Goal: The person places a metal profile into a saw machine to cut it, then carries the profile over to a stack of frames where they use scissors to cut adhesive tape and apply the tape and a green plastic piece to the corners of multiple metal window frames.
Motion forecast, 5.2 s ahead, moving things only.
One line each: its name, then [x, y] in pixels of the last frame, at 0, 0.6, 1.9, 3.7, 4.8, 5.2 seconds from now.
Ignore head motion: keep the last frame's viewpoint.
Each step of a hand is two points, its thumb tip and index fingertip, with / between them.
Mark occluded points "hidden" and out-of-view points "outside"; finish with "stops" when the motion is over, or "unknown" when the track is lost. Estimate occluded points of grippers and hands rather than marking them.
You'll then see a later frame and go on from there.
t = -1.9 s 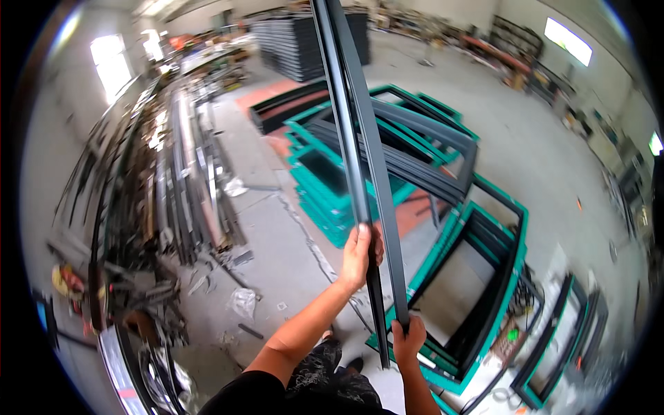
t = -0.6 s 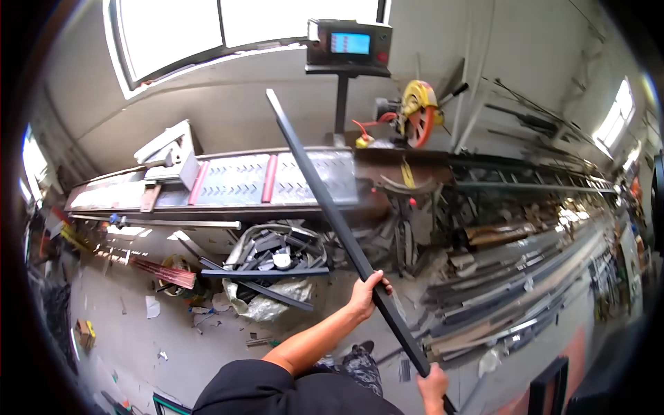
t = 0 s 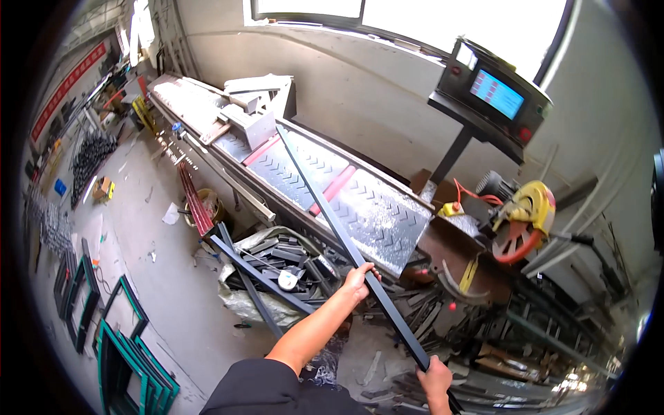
dark grey metal profile: [353, 252] [375, 214] [396, 205] hidden [391, 201] [393, 200]
dark grey metal profile: [350, 253] [374, 216] [395, 207] hidden [390, 202] [393, 201]
yellow chop saw head: [527, 218] [527, 218] [529, 226] [507, 278] [515, 258] [516, 258]
left hand: [372, 263]/[371, 267] [350, 186]/[337, 185] [413, 227]/[419, 218] unknown
right hand: [419, 367]/[431, 365] [424, 262]/[432, 256] [571, 248]/[578, 235] [478, 341]/[480, 347] [514, 318]/[519, 322] [515, 319]/[520, 323]

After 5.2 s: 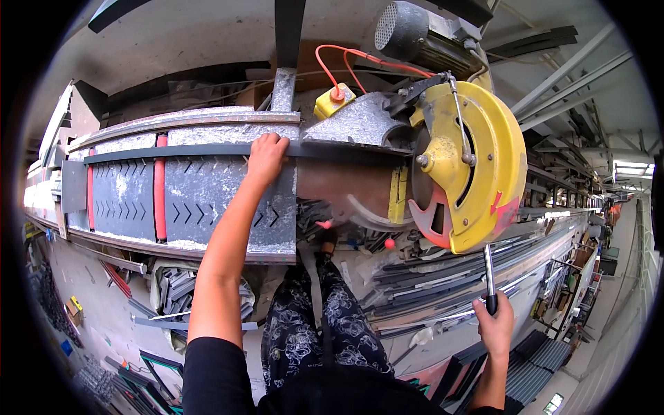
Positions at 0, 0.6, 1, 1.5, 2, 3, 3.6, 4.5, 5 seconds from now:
yellow chop saw head: [467, 166] [465, 168] [460, 171] [461, 171] [462, 170] [462, 174] [452, 182] [459, 175] [475, 161]
left hand: [284, 158]/[285, 145] [296, 162]/[297, 145] [297, 162]/[298, 144] [298, 161]/[299, 146] [297, 161]/[297, 147] [298, 160]/[297, 148] [299, 159]/[298, 148] [307, 159]/[306, 144] [304, 162]/[302, 149]
right hand: [476, 304]/[484, 304] [469, 305]/[478, 304] [448, 298]/[453, 302] [443, 295]/[448, 298] [450, 298]/[455, 300] [445, 294]/[450, 299] [425, 283]/[429, 288] [431, 281]/[435, 286] [492, 293]/[498, 292]

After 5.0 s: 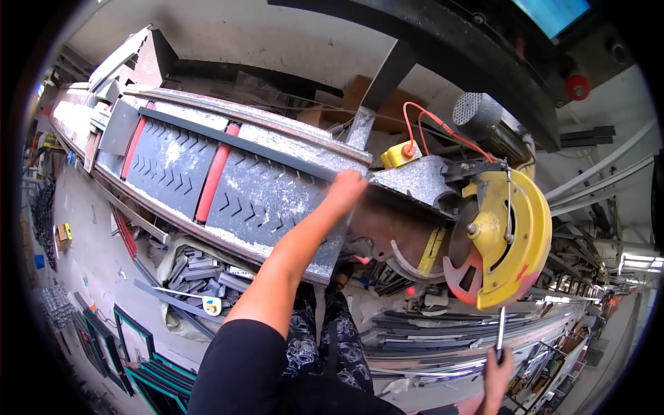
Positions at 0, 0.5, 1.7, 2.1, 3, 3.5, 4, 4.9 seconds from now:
dark grey metal profile: [294, 163] [282, 258] [172, 409] outside outside outside outside outside
dark grey metal profile: [294, 165] [278, 266] outside outside outside outside outside outside
yellow chop saw head: [502, 239] [529, 245] hidden hidden hidden hidden hidden hidden
left hand: [357, 198]/[360, 187] [361, 329]/[361, 323] outside outside outside outside outside outside
right hand: [488, 350]/[491, 350] [579, 299]/[586, 302] outside outside [157, 414]/[155, 411] outside outside outside

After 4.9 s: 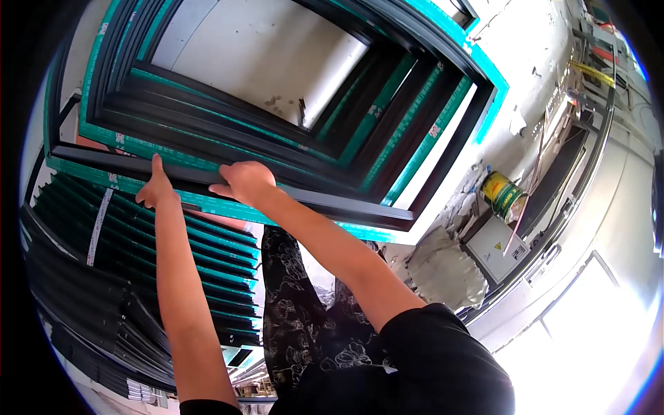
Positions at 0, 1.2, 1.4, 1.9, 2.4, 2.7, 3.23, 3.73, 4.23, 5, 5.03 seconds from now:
dark grey metal profile: [223, 184] [222, 195] [223, 195] [217, 196] [198, 179] [157, 158] [143, 158] [208, 196] stops
dark grey metal profile: [103, 360] [103, 360] [103, 360] [103, 360] [103, 360] [103, 360] [103, 360] [103, 360] [97, 366] outside outside
left hand: [158, 154]/[142, 200] [155, 162]/[138, 202] [156, 165]/[142, 197] [157, 170]/[145, 190] [174, 167]/[158, 197] [172, 163]/[164, 188] [179, 163]/[163, 190] [191, 366]/[161, 348] [110, 368]/[105, 372] [330, 30]/outside [326, 23]/outside
right hand: [211, 191]/[232, 181] [350, 223]/[350, 216] [350, 225]/[350, 216] [353, 232]/[354, 216] [271, 197]/[270, 171] [114, 184]/[109, 157] [112, 181]/[107, 153] [201, 137]/[207, 122] [296, 197]/[296, 184] [472, 143]/[486, 116] [465, 137]/[480, 115]

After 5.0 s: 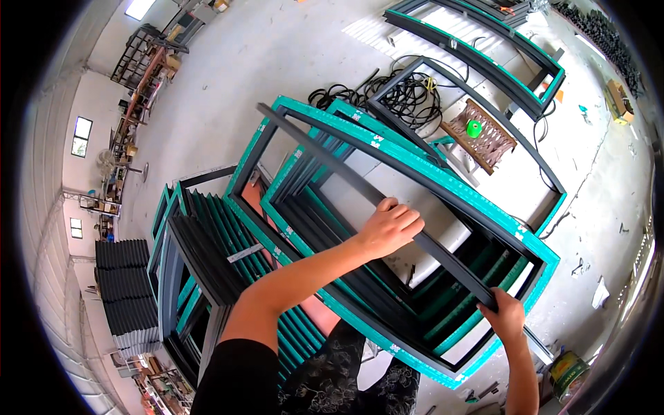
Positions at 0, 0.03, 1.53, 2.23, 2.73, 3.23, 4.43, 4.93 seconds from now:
dark grey metal profile: [399, 216] [399, 214] [431, 196] [425, 182] [419, 174] [402, 161] [380, 195] [380, 195]
green-taped metal window frame: [389, 230] [389, 230] [397, 241] [384, 239] [384, 239] [375, 237] [393, 240] [384, 241]
left hand: [406, 238]/[415, 225] [407, 232]/[417, 221] [374, 168]/[391, 141] [370, 163]/[385, 134] [389, 176]/[394, 141] [391, 177]/[391, 145] [349, 318]/[336, 309] [330, 301]/[327, 302]
right hand: [480, 307]/[493, 289] [478, 303]/[491, 290] [494, 248]/[487, 249] [510, 243]/[505, 244] [515, 242]/[506, 246] [503, 239]/[492, 245] [430, 371]/[443, 359] [437, 369]/[449, 357]

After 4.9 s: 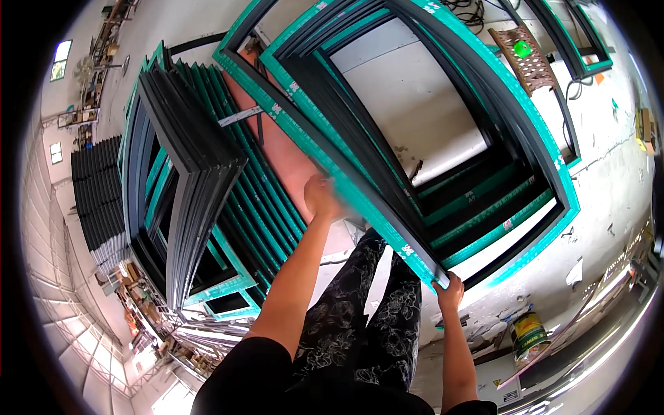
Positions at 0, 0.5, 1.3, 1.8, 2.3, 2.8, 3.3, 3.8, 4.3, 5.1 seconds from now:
green protective tape strip: [340, 185] [340, 185] [324, 178] [325, 178] [328, 188] [327, 190] [321, 188] [304, 186] [331, 183] [309, 191]
left hand: [329, 178]/[325, 179] [330, 181]/[327, 180] [330, 185]/[327, 183] [330, 185]/[324, 186] [326, 178]/[329, 181] [328, 182]/[333, 185] [320, 185]/[325, 190] [302, 177]/[308, 181] [341, 192]/[343, 185] [308, 182]/[312, 190]
right hand: [434, 285]/[449, 273] [399, 250]/[413, 233] [338, 208]/[358, 181] [340, 204]/[360, 180] [346, 202]/[363, 179] [362, 182]/[369, 180] [357, 178]/[361, 187] stops

